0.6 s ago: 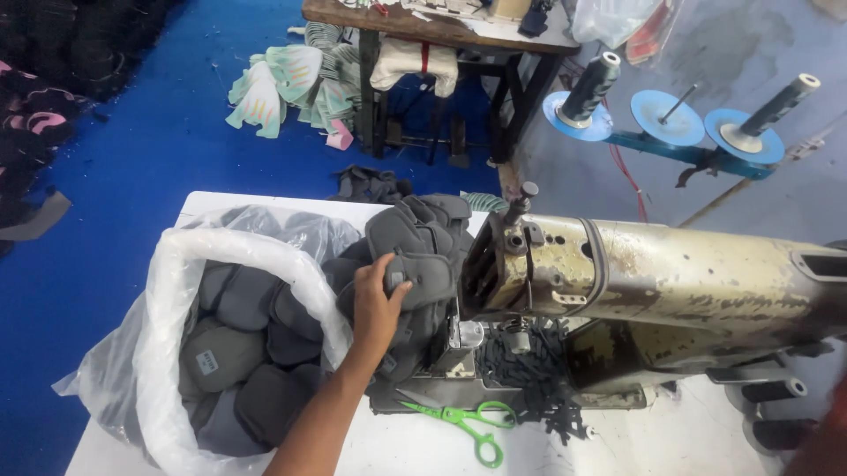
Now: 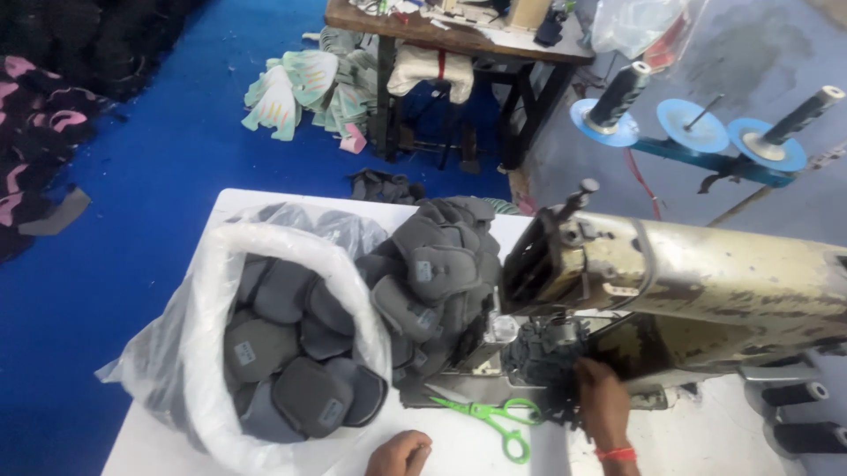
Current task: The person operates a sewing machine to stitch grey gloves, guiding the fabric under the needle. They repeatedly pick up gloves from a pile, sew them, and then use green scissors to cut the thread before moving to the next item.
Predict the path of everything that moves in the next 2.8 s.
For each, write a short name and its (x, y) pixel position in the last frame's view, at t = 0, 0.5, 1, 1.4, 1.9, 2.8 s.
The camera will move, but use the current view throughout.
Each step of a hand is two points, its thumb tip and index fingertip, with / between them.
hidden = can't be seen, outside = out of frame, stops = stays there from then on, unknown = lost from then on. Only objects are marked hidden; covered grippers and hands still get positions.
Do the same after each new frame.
small dark grey fabric strip: hidden hidden hidden hidden (598, 354) (557, 366)
left hand: (427, 444)/(426, 437) (424, 448)/(423, 442) (432, 431)/(425, 438) (436, 428)/(423, 449) (444, 414)/(429, 428) (548, 365)/(546, 364)
right hand: (580, 371)/(582, 363) (587, 373)/(591, 379) (581, 376)/(583, 379) (581, 377)/(580, 381) (604, 358)/(603, 361) (571, 367)/(566, 361)

